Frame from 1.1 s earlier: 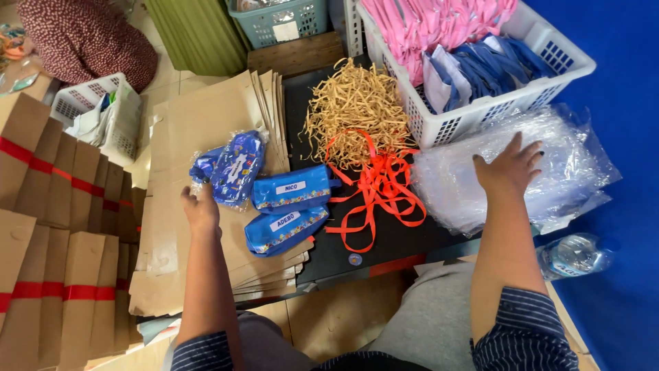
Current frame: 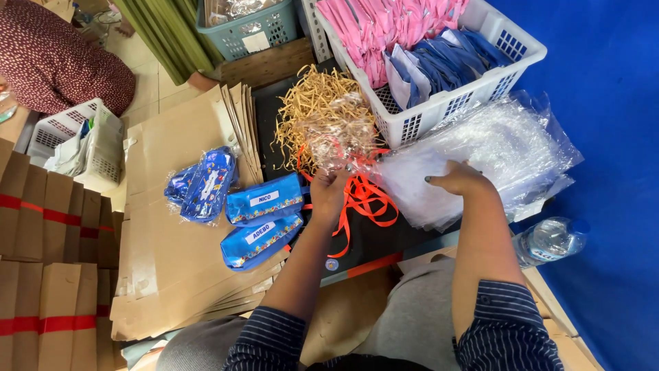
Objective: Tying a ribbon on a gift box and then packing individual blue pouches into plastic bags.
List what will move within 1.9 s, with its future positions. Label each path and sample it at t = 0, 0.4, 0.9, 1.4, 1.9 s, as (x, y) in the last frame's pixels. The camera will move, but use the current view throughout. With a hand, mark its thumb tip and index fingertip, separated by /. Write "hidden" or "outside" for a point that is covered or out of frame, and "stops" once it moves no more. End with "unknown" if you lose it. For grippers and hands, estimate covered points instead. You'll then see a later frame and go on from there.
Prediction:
clear plastic bag: (345, 139) (294, 153) (230, 208) (160, 231) (235, 220)
left hand: (348, 170)/(345, 180) (297, 181)/(302, 179) (228, 229)/(230, 236) (127, 265)/(131, 257) (215, 262)/(200, 260)
right hand: (428, 177)/(449, 163) (431, 186)/(451, 160) (308, 227)/(300, 206) (288, 220)/(284, 204) (238, 243)/(240, 232)

